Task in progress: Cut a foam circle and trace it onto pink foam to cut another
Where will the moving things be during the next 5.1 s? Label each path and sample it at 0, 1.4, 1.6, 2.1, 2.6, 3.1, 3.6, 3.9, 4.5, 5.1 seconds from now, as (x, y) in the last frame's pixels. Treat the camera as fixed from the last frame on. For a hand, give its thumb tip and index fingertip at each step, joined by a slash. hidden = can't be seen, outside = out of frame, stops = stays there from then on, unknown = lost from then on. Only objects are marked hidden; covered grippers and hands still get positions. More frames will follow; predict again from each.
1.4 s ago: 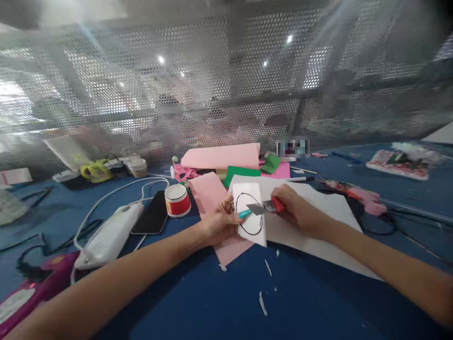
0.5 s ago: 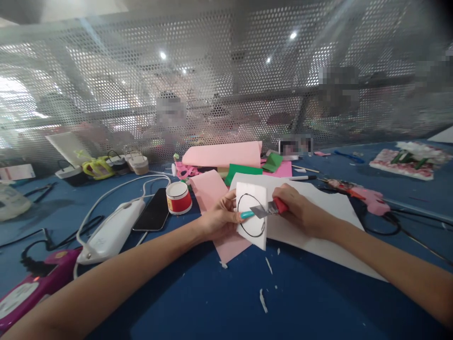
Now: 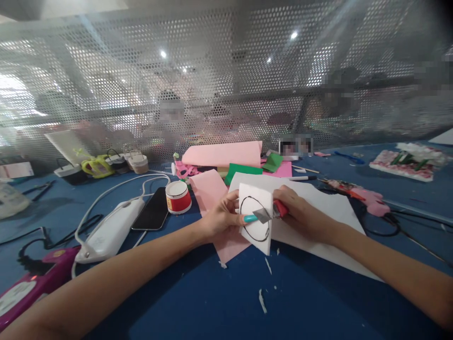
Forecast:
white foam piece with drawn circle: (256, 217) (246, 209) (245, 207) (230, 186) (242, 193) (242, 194) (244, 196) (244, 198) (246, 203) (250, 209)
red-handled scissors: (275, 210) (268, 199) (267, 199) (293, 186) (284, 173) (281, 173) (284, 176) (268, 194) (268, 200) (270, 202)
left hand: (252, 224)/(253, 197) (243, 212)/(246, 200) (243, 211)/(241, 207) (232, 189)/(232, 178) (239, 197)/(237, 186) (239, 197)/(238, 186) (240, 199)/(239, 187) (241, 201)/(239, 188) (245, 208)/(244, 193) (249, 211)/(245, 194)
right hand: (276, 207)/(277, 211) (273, 212)/(273, 200) (273, 210)/(273, 199) (285, 195)/(289, 187) (278, 181)/(274, 182) (280, 178)/(278, 192) (280, 184)/(286, 193) (273, 201)/(274, 199) (272, 203)/(274, 203) (272, 206)/(274, 204)

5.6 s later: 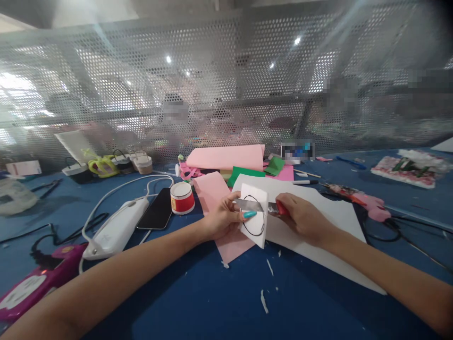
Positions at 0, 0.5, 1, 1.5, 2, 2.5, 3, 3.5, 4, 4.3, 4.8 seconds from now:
white foam piece with drawn circle: (253, 214) (250, 215) (255, 222) (249, 214) (257, 222) (247, 201) (246, 205) (247, 207) (247, 210) (248, 212) (249, 214)
red-handled scissors: (273, 209) (272, 206) (272, 212) (273, 203) (278, 206) (281, 189) (272, 197) (271, 201) (270, 203) stops
left hand: (254, 215)/(252, 200) (246, 216)/(249, 199) (255, 225)/(255, 215) (244, 216)/(247, 208) (253, 223)/(250, 221) (245, 205)/(247, 195) (246, 209)/(250, 191) (250, 214)/(251, 209) (250, 217)/(251, 211) (251, 220)/(255, 215) (253, 221)/(253, 218)
right hand: (276, 210)/(276, 210) (275, 210)/(281, 212) (276, 214)/(278, 215) (274, 208)/(282, 211) (274, 209)/(279, 212) (278, 197)/(287, 199) (275, 204)/(281, 205) (274, 208)/(280, 208) (273, 208)/(279, 209) (273, 209)/(276, 209) (273, 208)/(274, 206)

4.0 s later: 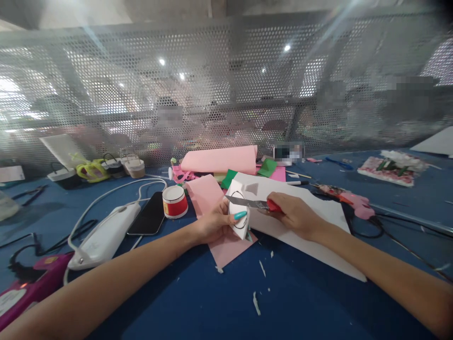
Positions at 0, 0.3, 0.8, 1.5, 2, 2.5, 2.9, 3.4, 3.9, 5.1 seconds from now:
white foam piece with drawn circle: (239, 212) (241, 214) (241, 217) (243, 220) (247, 222) (240, 219) (243, 219) (248, 222) stops
left hand: (242, 219)/(244, 214) (243, 222)/(248, 217) (244, 223)/(246, 220) (246, 228)/(251, 213) (250, 234)/(253, 215) (242, 227)/(242, 223) (247, 227)/(248, 226) (254, 231)/(257, 228) (247, 229)/(248, 226) (249, 232)/(253, 228)

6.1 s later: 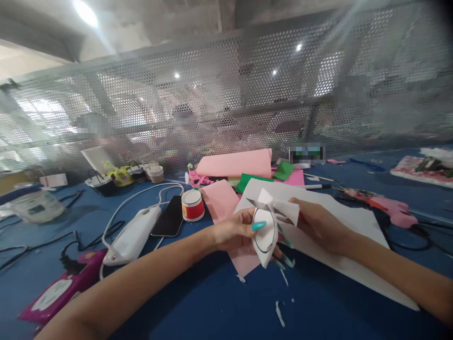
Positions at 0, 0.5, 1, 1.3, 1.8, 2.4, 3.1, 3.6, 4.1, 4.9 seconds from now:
white foam piece with drawn circle: (264, 230) (258, 225) (264, 234) (267, 235) (263, 231) (260, 231) (266, 233) (260, 228) (260, 229) (268, 218)
red-handled scissors: (282, 212) (281, 211) (280, 218) (277, 216) (281, 215) (280, 213) (278, 212) (283, 211) (282, 208) (321, 181)
left hand: (261, 232)/(274, 230) (259, 225)/(261, 221) (267, 231)/(271, 233) (270, 234)/(274, 233) (266, 232)/(269, 230) (264, 231)/(265, 226) (269, 234)/(269, 230) (264, 230)/(263, 226) (264, 233)/(267, 224) (268, 223)/(258, 207)
right hand: (286, 217)/(290, 221) (285, 215)/(291, 218) (290, 219)/(291, 221) (287, 220)/(288, 224) (288, 218)/(290, 221) (290, 215)/(291, 218) (287, 217)/(291, 222) (289, 214)/(292, 216) (287, 213)/(292, 218) (314, 185)/(306, 173)

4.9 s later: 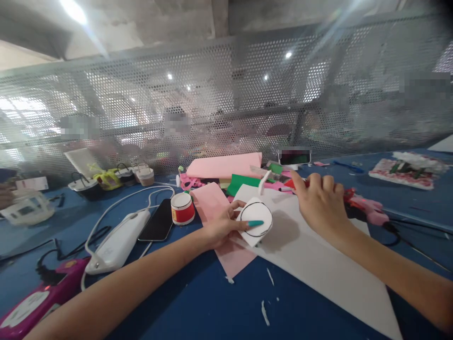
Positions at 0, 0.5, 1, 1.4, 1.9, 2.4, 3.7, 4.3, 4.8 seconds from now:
white foam piece with drawn circle: (256, 220) (256, 220) (248, 207) (250, 211) (249, 216) (246, 217) (251, 224) (250, 227) (253, 231)
red-handled scissors: (304, 184) (293, 195) (285, 187) (278, 191) (273, 209) (271, 214) (272, 219) stops
left hand: (255, 226)/(247, 210) (254, 225)/(254, 209) (244, 205)/(242, 195) (249, 217)/(244, 201) (248, 221)/(247, 199) (251, 224)/(249, 208) (255, 233)/(251, 213) (253, 234)/(247, 218) (255, 241)/(249, 225)
right hand: (298, 188)/(292, 176) (288, 189)/(287, 198) (278, 191)/(278, 195) (273, 208)/(277, 202) (271, 215)/(279, 216) (270, 218)/(276, 217) (270, 217)/(276, 220) stops

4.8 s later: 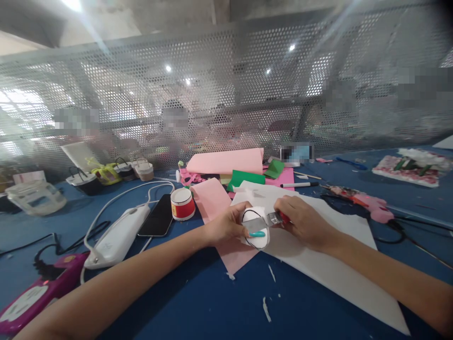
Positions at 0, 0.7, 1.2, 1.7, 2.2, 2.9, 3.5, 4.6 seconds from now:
white foam piece with drawn circle: (256, 228) (258, 223) (252, 224) (253, 213) (248, 212) (250, 217) (249, 218) hidden
red-handled scissors: (275, 218) (277, 212) (275, 213) (279, 200) (276, 211) (276, 216) (276, 215) (275, 223)
left hand: (257, 237)/(251, 221) (257, 232)/(259, 212) (254, 228)/(256, 218) (255, 219)/(254, 202) (252, 224)/(250, 207) (256, 228)/(253, 214) (252, 230)/(252, 217) unknown
right hand: (274, 215)/(280, 219) (275, 211)/(279, 214) (274, 213)/(282, 216) (276, 205)/(284, 207) (279, 211)/(281, 214) (276, 214)/(281, 218) (275, 213)/(279, 217) (278, 220)/(282, 224)

